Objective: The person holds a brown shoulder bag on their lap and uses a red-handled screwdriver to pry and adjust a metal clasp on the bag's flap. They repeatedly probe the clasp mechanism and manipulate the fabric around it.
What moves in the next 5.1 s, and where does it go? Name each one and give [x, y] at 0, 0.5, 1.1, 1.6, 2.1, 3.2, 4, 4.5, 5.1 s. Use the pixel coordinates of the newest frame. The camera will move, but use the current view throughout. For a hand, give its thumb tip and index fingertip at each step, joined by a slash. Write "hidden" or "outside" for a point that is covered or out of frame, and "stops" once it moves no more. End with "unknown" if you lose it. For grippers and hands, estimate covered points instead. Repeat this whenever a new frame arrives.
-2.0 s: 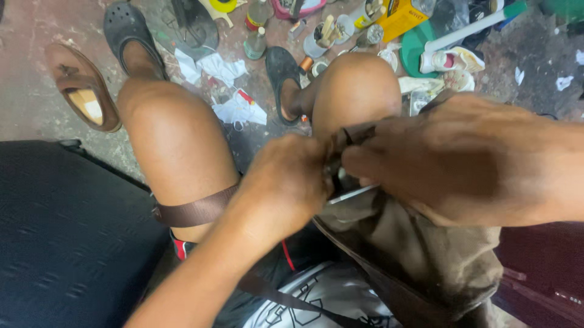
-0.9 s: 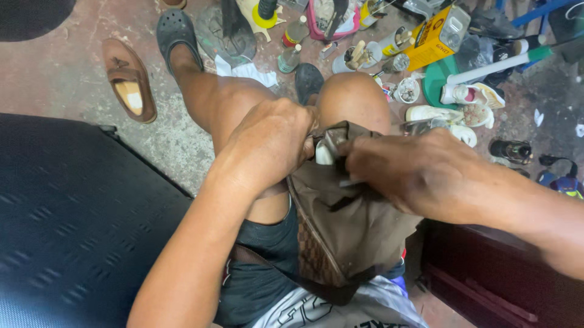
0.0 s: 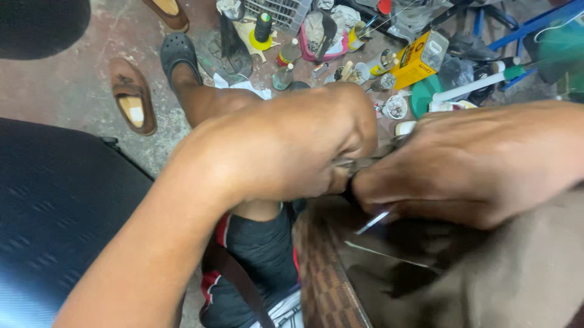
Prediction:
brown checkered shoulder bag: [420, 264] [392, 233] [378, 228] [380, 230] [386, 217] [376, 226] [370, 230] [372, 225] [368, 228]
red-handled screwdriver: [380, 218] [355, 206] [359, 211] [366, 206] [370, 211] [385, 206] [385, 212] [386, 209] [383, 205]
left hand: [321, 171]/[329, 164] [315, 165]/[308, 169] [320, 154]/[317, 159] [331, 148]/[330, 151] [343, 153]/[347, 136] [312, 173]/[313, 167] [310, 162]/[324, 145] [311, 165]/[337, 125] [316, 170]/[321, 157]
right hand: [402, 212]/[387, 198] [369, 201]/[372, 203] [394, 206]/[380, 201] [408, 211]/[390, 200] [403, 211]/[388, 198] [399, 215]/[396, 207] [400, 221]/[405, 211] [394, 222]/[399, 208] [394, 219]/[390, 206]

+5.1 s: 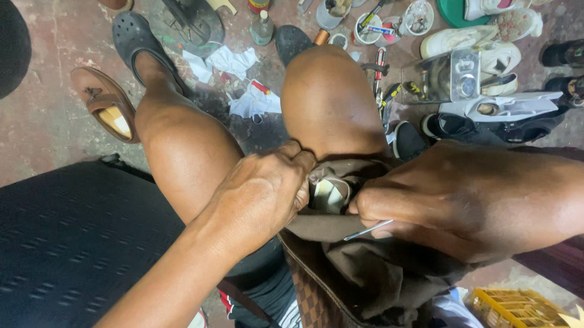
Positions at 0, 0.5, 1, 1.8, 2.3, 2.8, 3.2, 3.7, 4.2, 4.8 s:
brown checkered shoulder bag: [365, 255] [366, 257] [368, 253] [368, 248] [374, 244] [376, 245] [376, 241] [385, 233] [387, 232] [383, 237]
red-handled screwdriver: [380, 225] [381, 229] [386, 239] [391, 235] [410, 195] [322, 184] [332, 168] [337, 112] [370, 74] [357, 73]
right hand: [394, 243]/[389, 225] [400, 243]/[389, 226] [394, 242]/[393, 229] [399, 244]/[387, 223] [388, 212]/[373, 194] [324, 188]/[334, 174] [323, 189]/[320, 169] [322, 109]/[316, 104] [335, 97]/[324, 89] [327, 105]/[326, 90]

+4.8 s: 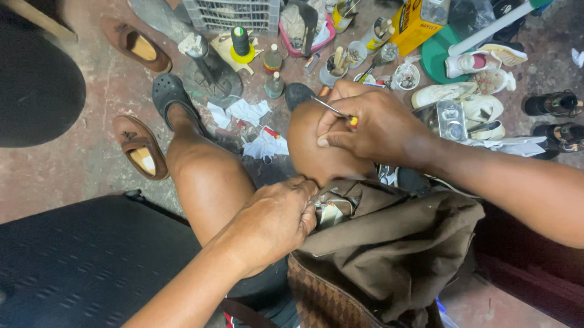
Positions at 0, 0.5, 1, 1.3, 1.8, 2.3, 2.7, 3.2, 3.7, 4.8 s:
brown checkered shoulder bag: [379, 255] [381, 255] [382, 257] [377, 259] [371, 267] [372, 267] [376, 265] [374, 261] [373, 268] [377, 268]
red-handled screwdriver: [349, 118] [338, 126] [350, 167] [330, 210] [325, 214] [331, 210] [334, 212] [324, 211] stops
left hand: [310, 210]/[309, 201] [309, 209]/[309, 199] [306, 209]/[305, 201] [311, 217]/[308, 205] [307, 213]/[301, 210] [309, 217]/[304, 207] [309, 217]/[312, 200] stops
right hand: [326, 142]/[324, 131] [326, 137]/[328, 132] [319, 180]/[326, 181] [330, 215]/[315, 209] [330, 205]/[314, 196] [332, 203]/[319, 197] [332, 206]/[319, 197] [330, 207]/[307, 205] [329, 208]/[326, 199] [336, 205]/[317, 192]

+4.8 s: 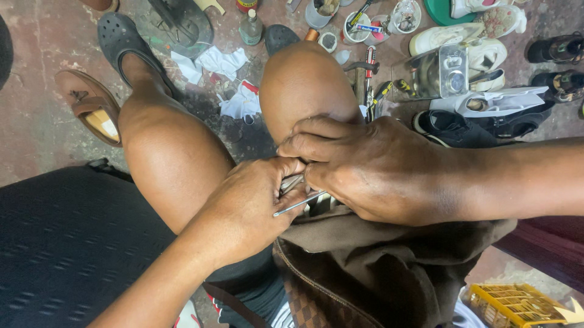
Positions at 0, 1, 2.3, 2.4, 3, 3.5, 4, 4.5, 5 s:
brown checkered shoulder bag: [379, 260] [376, 262] [379, 258] [378, 258] [374, 254] [370, 249] stops
red-handled screwdriver: [312, 197] [313, 183] [308, 188] [307, 189] [371, 171] [395, 194] [362, 206] [360, 200] [358, 198]
right hand: [332, 188]/[308, 173] [316, 187]/[314, 177] [321, 187]/[307, 177] [327, 186]/[314, 178] [384, 183]/[351, 169] [418, 209]/[375, 169] [420, 241]/[373, 201] [423, 236]/[379, 196] [421, 228]/[372, 189]

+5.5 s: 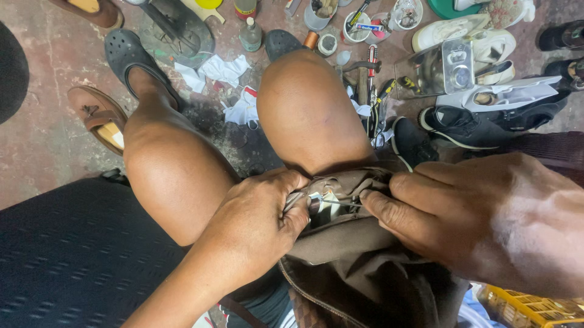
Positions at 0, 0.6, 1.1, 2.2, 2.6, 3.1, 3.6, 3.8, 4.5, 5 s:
brown checkered shoulder bag: [370, 255] [360, 255] [359, 256] [355, 263] [349, 266] [355, 267] [354, 266] [358, 260] [353, 251] [346, 252]
red-handled screwdriver: [356, 205] [358, 215] [365, 218] [363, 237] [360, 231] [362, 232] [364, 228] [366, 218] [369, 211] [358, 204]
left hand: [302, 205]/[305, 187] [302, 207]/[304, 189] [303, 206]/[305, 184] [302, 202]/[303, 179] [302, 203]/[303, 186] [299, 202]/[300, 184] [296, 208]/[300, 186] [292, 200]/[292, 180] [290, 186]/[291, 169] [280, 186]/[284, 165]
right hand: [409, 242]/[374, 199] [389, 249]/[371, 223] [411, 278]/[382, 242] [382, 285]/[375, 231] [387, 271]/[353, 240] [386, 277]/[374, 221] [424, 277]/[365, 235] [398, 252]/[384, 206] [387, 249]/[396, 200] [380, 239]/[381, 189]

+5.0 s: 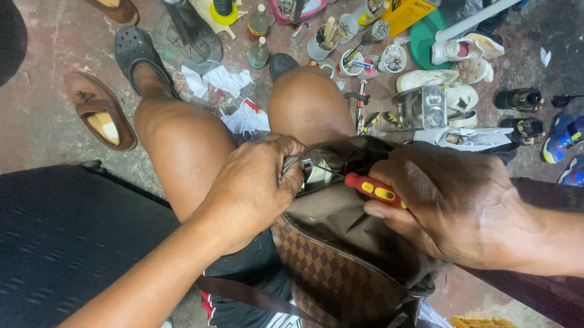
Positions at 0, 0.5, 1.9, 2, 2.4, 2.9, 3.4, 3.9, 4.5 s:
red-handled screwdriver: [363, 185] [362, 188] [343, 185] [350, 187] [352, 188] [350, 189] [357, 188] [356, 196] [333, 182]
right hand: [380, 218]/[385, 170] [377, 215]/[359, 176] [390, 220]/[361, 193] [383, 221]/[364, 191] [387, 219]/[365, 195] [376, 225]/[370, 188] [368, 209]/[353, 201] [365, 226]/[382, 184] [390, 225]/[358, 193]

